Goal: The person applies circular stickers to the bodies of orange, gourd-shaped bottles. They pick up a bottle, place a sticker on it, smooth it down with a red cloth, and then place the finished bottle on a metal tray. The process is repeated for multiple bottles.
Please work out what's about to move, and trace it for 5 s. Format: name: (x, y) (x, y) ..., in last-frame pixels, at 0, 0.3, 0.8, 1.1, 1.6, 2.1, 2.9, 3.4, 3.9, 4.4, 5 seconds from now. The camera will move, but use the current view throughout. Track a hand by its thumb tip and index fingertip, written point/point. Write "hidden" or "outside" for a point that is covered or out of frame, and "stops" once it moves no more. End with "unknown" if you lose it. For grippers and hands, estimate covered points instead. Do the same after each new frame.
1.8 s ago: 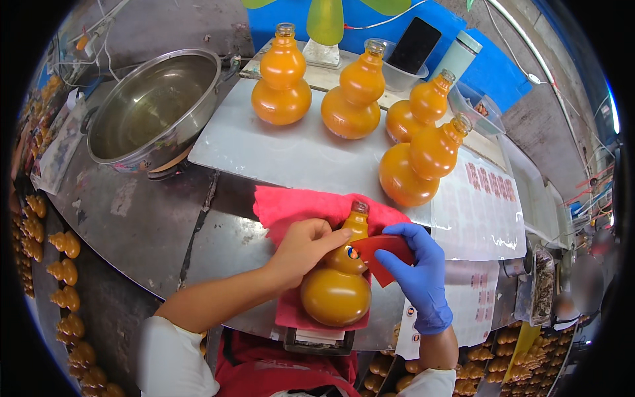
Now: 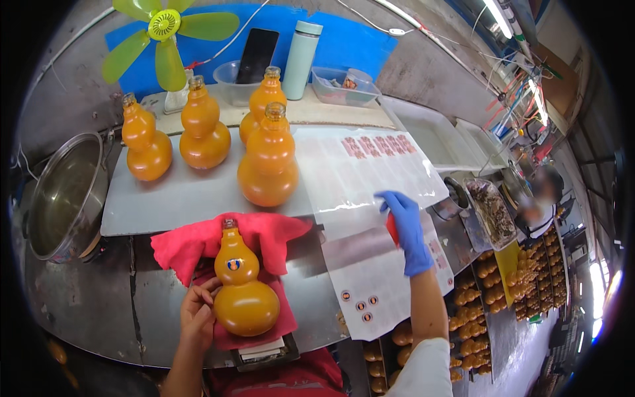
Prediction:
red plastic squeegee card: (393, 229) (366, 194) (390, 261) (388, 251) (352, 357) (299, 336) (296, 328) hidden hidden hidden (301, 329)
gold lettering decal: (350, 148) (356, 151) (384, 206) (387, 211) (281, 336) (248, 314) (248, 310) (247, 315) stops
left hand: (208, 307)/(209, 299) (209, 310)/(208, 300) (212, 307)/(212, 300) (220, 321)/(214, 293) (214, 332)/(221, 283) (242, 308)/(227, 282) (231, 304)/(223, 276) (243, 322)/(241, 299) (235, 317)/(239, 296) (235, 318)/(236, 294) (228, 314)/(227, 288)
right hand: (385, 200)/(377, 199) (363, 171)/(357, 158) (397, 230)/(392, 234) (397, 223)/(395, 222) (319, 324)/(324, 321) (272, 308)/(281, 298) (274, 301)/(280, 284) (272, 314)/(269, 285) (274, 308)/(266, 286) (270, 311)/(266, 284) (290, 294)/(282, 273)

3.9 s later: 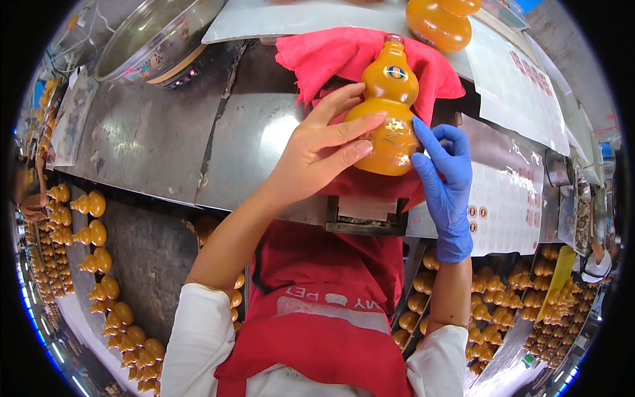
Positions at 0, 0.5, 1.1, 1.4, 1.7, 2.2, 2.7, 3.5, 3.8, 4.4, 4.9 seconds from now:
red plastic squeegee card: hidden hidden (426, 198) (423, 201) (420, 205) (415, 210) (440, 195) (442, 161) (416, 178) (402, 193) (384, 171)
gold lettering decal: (391, 140) (390, 138) (388, 135) (389, 134) (389, 135) (391, 132) (395, 135) (395, 136) (396, 136) (393, 134) (384, 126)
left hand: (363, 148)/(383, 120) (364, 148)/(381, 114) (356, 140)/(370, 105) (355, 129)/(352, 90) (357, 114)/(359, 89) (356, 154)/(371, 118) (358, 160)/(373, 125) (355, 160)/(371, 124) (355, 159)/(371, 123) (356, 157)/(374, 121) (352, 140)/(376, 116)
right hand: (409, 158)/(415, 124) (405, 159)/(416, 121) (432, 148)/(433, 120) (414, 149)/(425, 120) (408, 138)/(412, 119) (414, 166)/(421, 134) (448, 156)/(438, 145) (434, 161)/(452, 141) (405, 213)/(402, 202) (387, 219)/(380, 210) (375, 210)/(359, 190)

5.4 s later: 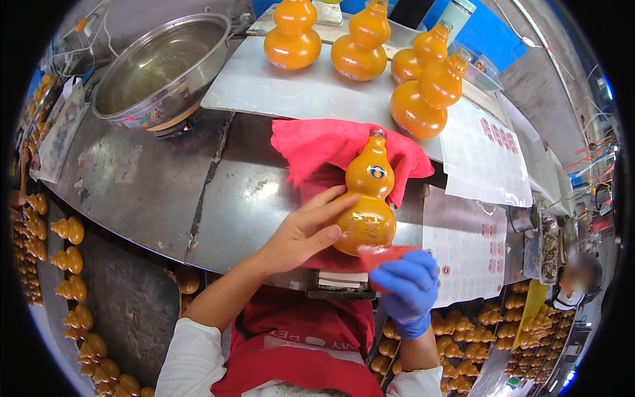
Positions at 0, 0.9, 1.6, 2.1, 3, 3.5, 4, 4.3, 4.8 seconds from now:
red plastic squeegee card: (385, 258) (385, 203) (379, 197) (369, 204) (361, 256) (395, 264) (405, 229) (387, 262) (379, 255)
gold lettering decal: (366, 230) (364, 233) (364, 229) (365, 238) (374, 229) (365, 223) (363, 219) (361, 215) (362, 223)
left hand: (341, 235)/(353, 198) (366, 258)/(345, 186) (366, 264)/(352, 188) (356, 259)/(348, 195) (360, 256)/(334, 184) (344, 249)/(333, 179) (342, 244)/(360, 193) (340, 240)/(353, 187) (332, 244)/(353, 197)
right hand: (369, 283)/(364, 279) (381, 208)/(383, 177) (379, 200)/(382, 170) (370, 205)/(361, 177) (373, 275)/(359, 264) (397, 275)/(402, 272) (403, 240)/(413, 234) (390, 272)/(390, 277) (370, 282)/(366, 280)

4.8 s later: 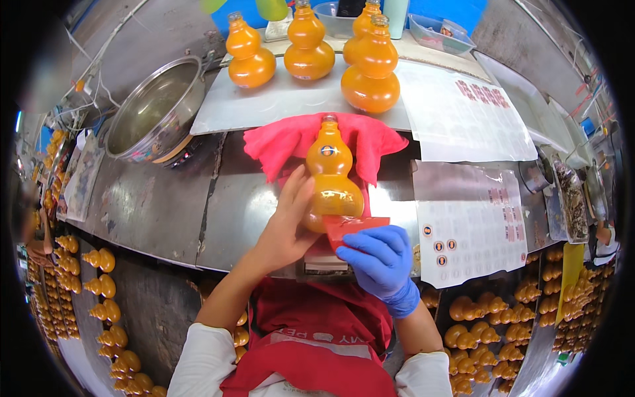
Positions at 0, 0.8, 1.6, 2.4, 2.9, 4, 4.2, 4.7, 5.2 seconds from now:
orange gourd-shaped bottle: (330, 184) (333, 190) (329, 183) (331, 188) (322, 194) (329, 192) (331, 192) (334, 189) (335, 188)
red plastic squeegee card: (353, 231) (375, 181) (334, 237) (492, 245) (488, 197) (492, 190) (495, 198) (490, 206) (420, 218)
left hand: (313, 230)/(313, 179) (321, 236)/(308, 181) (323, 231)/(296, 175) (324, 234)/(307, 189) (322, 237)/(299, 194) unknown
right hand: (353, 261)/(340, 255) (376, 180)/(382, 159) (348, 255)/(330, 245) (492, 216)/(499, 206) (472, 182)/(482, 162) (473, 183)/(476, 165) (475, 181)/(478, 165) (484, 181)/(487, 177) (390, 203)/(394, 198)

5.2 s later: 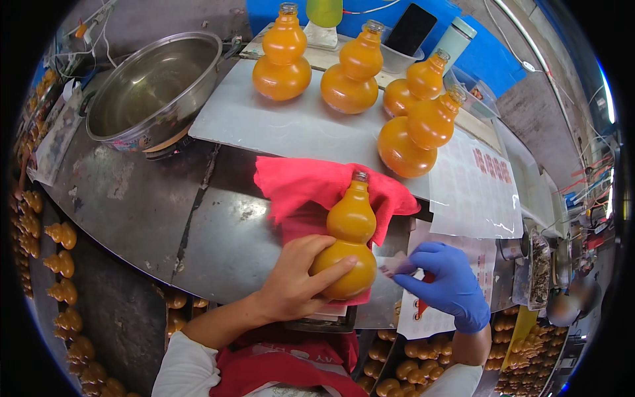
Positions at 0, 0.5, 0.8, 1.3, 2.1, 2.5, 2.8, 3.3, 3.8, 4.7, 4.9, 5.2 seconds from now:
red plastic squeegee card: (424, 298) (383, 304) (385, 305) (390, 309) (368, 303) (373, 309) (377, 313) (374, 307) (371, 308) (372, 313) (374, 308) (369, 310)
barcode label decal: (397, 265) (349, 285) (347, 282) (350, 283) (346, 278) (344, 278) (346, 277) (345, 272) (345, 271) (345, 275) (347, 275) (347, 270)
left hand: (329, 290)/(351, 261) (341, 323)/(332, 237) (339, 285)/(334, 235) (337, 279)/(334, 235) (334, 263)/(334, 232) (330, 286)/(344, 262) (329, 285)/(346, 259) (325, 274)/(342, 249) (331, 278)/(348, 254) (323, 279)/(340, 250) (325, 275)/(343, 239) (336, 265)/(346, 236)
right hand: (400, 277)/(404, 273) (356, 301)/(363, 296) (360, 297)/(370, 290) (373, 285)/(389, 268) (364, 263)/(376, 258) (351, 291)/(361, 263) (355, 293)/(367, 262) (358, 281)/(369, 255) (353, 281)/(365, 255) (365, 278)/(368, 254) (374, 270)/(372, 249) (356, 274)/(370, 246)

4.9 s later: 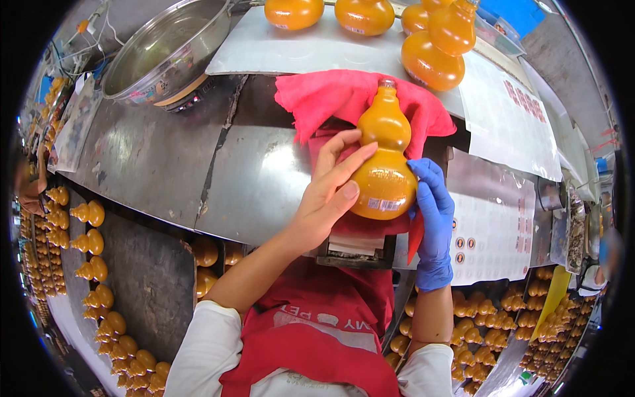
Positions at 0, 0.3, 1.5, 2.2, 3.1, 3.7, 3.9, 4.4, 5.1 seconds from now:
red plastic squeegee card: (415, 236) (409, 239) (444, 214) (417, 238) (391, 221) (390, 171) (392, 156) (433, 149) (400, 151)
barcode label decal: (383, 193) (382, 188) (385, 192) (383, 194) (387, 189) (376, 207) (376, 203) (381, 195) (378, 197)
left hand: (357, 185)/(375, 149) (369, 177)/(378, 144) (382, 198)/(359, 135) (369, 213)/(364, 140) (381, 185)/(362, 128) (380, 153)/(362, 117) (365, 148)/(358, 118) (386, 162)/(364, 115) (362, 186)/(356, 134)
right hand: (412, 190)/(408, 166) (393, 195)/(406, 162) (471, 164)/(441, 171) (411, 201)/(420, 177) (382, 254)/(367, 246) (391, 178)/(387, 142) (391, 157)/(387, 124) (433, 146)/(441, 114) (399, 158)/(404, 127)

